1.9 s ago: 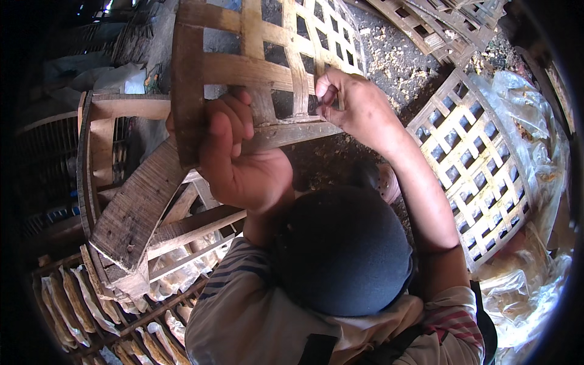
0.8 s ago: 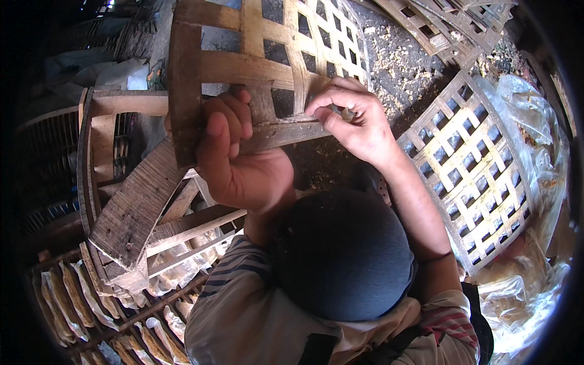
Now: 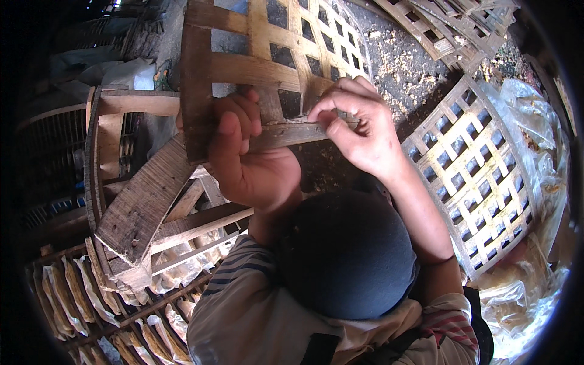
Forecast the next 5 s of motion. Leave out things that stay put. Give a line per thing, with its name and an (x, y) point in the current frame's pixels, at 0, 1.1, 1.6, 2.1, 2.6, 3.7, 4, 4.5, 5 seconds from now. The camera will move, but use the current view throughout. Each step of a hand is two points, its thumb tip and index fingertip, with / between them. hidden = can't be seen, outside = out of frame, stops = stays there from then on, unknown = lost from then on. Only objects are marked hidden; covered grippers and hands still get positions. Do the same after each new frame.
woven bamboo lattice tray: (281, 58) (270, 51) (269, 50) (276, 49) (284, 47) (323, 67) (328, 74) (328, 73) (323, 66)
left hand: (211, 119)/(227, 153) (219, 121)/(229, 122) (230, 115)/(207, 94) (221, 119)/(208, 94) (175, 142)/(197, 137) (154, 199)/(159, 166) (154, 204)/(164, 184) (154, 198)/(159, 169) (152, 192)/(152, 163)
right hand: (329, 117)/(320, 115) (300, 107)/(294, 100) (314, 118)/(288, 114) (330, 114)/(310, 92) (348, 139)/(343, 132) outside (414, 10)/outside (417, 43)/(416, 15) (406, 19)/outside

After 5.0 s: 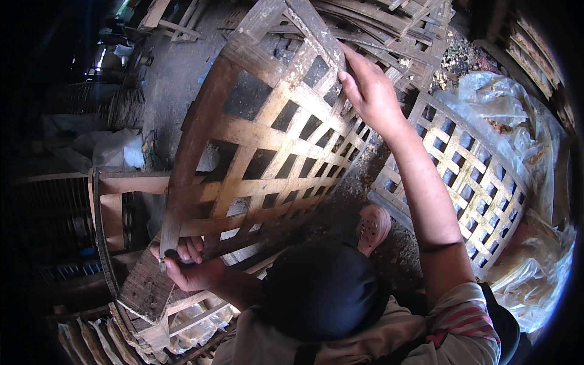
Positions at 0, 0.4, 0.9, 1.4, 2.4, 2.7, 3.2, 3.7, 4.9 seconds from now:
woven bamboo lattice tray: (274, 148) (272, 147) (274, 146) (273, 148) (283, 152) (289, 151) (287, 149) (282, 152) (274, 153)
left hand: (163, 264)/(159, 241) (161, 260)/(166, 252) (162, 260)/(168, 254) (163, 265)/(164, 243) (150, 262)/(155, 246) (149, 260)/(163, 256) (145, 261)/(167, 260) (148, 262)/(166, 258) (148, 259)/(161, 254)
right hand: (341, 72)/(338, 45) (337, 69)/(351, 50) (345, 74)/(344, 47) (334, 67)/(344, 45) (365, 82)/(363, 64) (358, 86)/(360, 65) (352, 90)/(356, 67) (373, 112)/(369, 86) (365, 122)/(367, 114)

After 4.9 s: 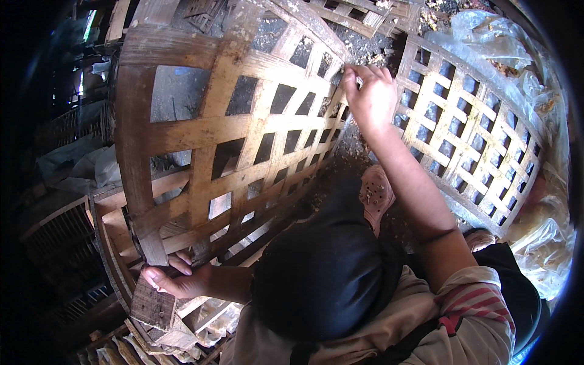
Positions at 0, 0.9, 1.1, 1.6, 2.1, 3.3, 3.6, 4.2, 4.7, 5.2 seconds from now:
woven bamboo lattice tray: (248, 130) (251, 125) (251, 123) (246, 124) (246, 125) (241, 125) (240, 123) (241, 121) (240, 121) (236, 117)
left hand: (144, 271)/(155, 262) (143, 271)/(161, 265) (143, 268)/(156, 258) (141, 266)/(147, 254) (140, 266)/(156, 260) (138, 263)/(144, 250) (137, 262)/(143, 249) (134, 259)/(145, 249) (135, 256)/(143, 246) (136, 258)/(154, 255)
right hand: (350, 75)/(351, 66) (342, 68)/(338, 58) (333, 76)/(328, 67) (339, 71)/(338, 62) (340, 77)/(330, 62) (359, 88)/(355, 79) (349, 90)/(344, 74) (349, 106)/(353, 82) (354, 102)/(360, 86) (360, 87)/(360, 85)

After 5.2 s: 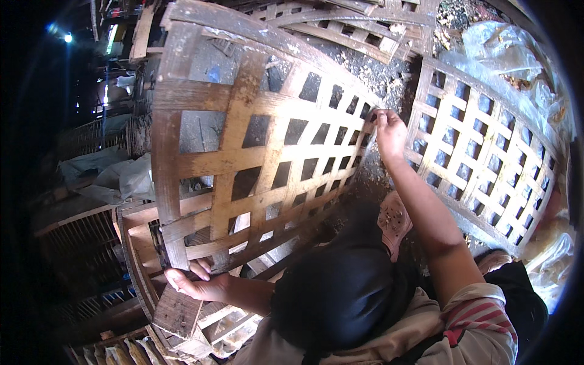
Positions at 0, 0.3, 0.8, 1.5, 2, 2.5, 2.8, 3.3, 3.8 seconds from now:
woven bamboo lattice tray: (260, 151) (263, 152) (258, 170) (252, 174) (254, 177) (252, 178) (270, 162) (264, 156) (280, 161)
left hand: (165, 274)/(183, 273) (169, 274)/(188, 275) (176, 282)/(191, 278) (180, 283)/(195, 281) (183, 285)/(196, 280) (180, 284)/(198, 283) (180, 284)/(197, 283) (162, 274)/(170, 267) (136, 171)/(136, 159)
right hand: (378, 113)/(378, 110) (335, 85)/(338, 46) (264, 44)/(248, 8) (250, 20)/outside (237, 28)/(245, 0) (336, 44)/(321, 17) (324, 31)/(327, 13) (339, 76)/(331, 57) (342, 163)/(339, 150)

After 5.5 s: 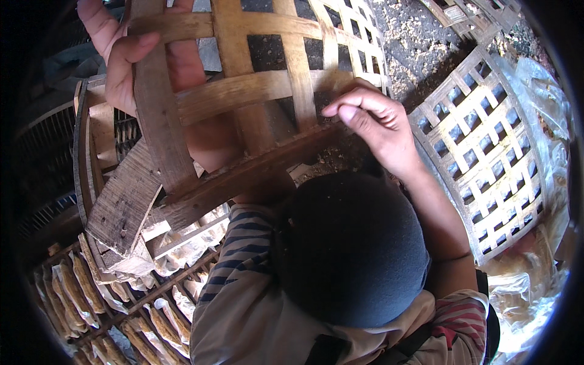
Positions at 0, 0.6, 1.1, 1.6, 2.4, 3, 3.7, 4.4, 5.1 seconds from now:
woven bamboo lattice tray: (269, 78) (275, 74) (278, 78) (285, 71) (289, 69) (286, 72) (296, 65) (306, 63) (307, 63)
left hand: (133, 58)/(78, 39) (126, 54)/(75, 37) (124, 54)/(73, 42) (119, 41)/(70, 45) (123, 33)/(80, 38) (118, 44)/(79, 54) (113, 52)/(79, 67) (113, 50)/(80, 67) (113, 54)/(87, 72)
right hand: (339, 111)/(325, 114) (336, 120)/(330, 122) (376, 102)/(370, 94) (370, 114)/(362, 106) (365, 119)/(356, 113) (374, 114)/(359, 105) (376, 106)/(374, 100) (389, 109)/(391, 103) (372, 102)/(368, 100)

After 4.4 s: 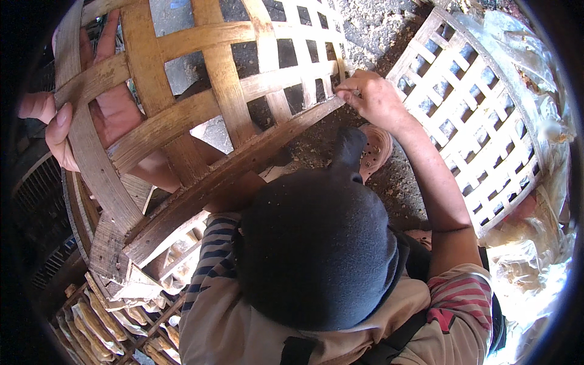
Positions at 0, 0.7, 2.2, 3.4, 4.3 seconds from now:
woven bamboo lattice tray: (224, 87) (222, 87) hidden (192, 44) (172, 30)
right hand: (345, 97)/(345, 90) (318, 96)/(314, 95) (278, 97)/(288, 90) (329, 32)/(325, 24) unknown

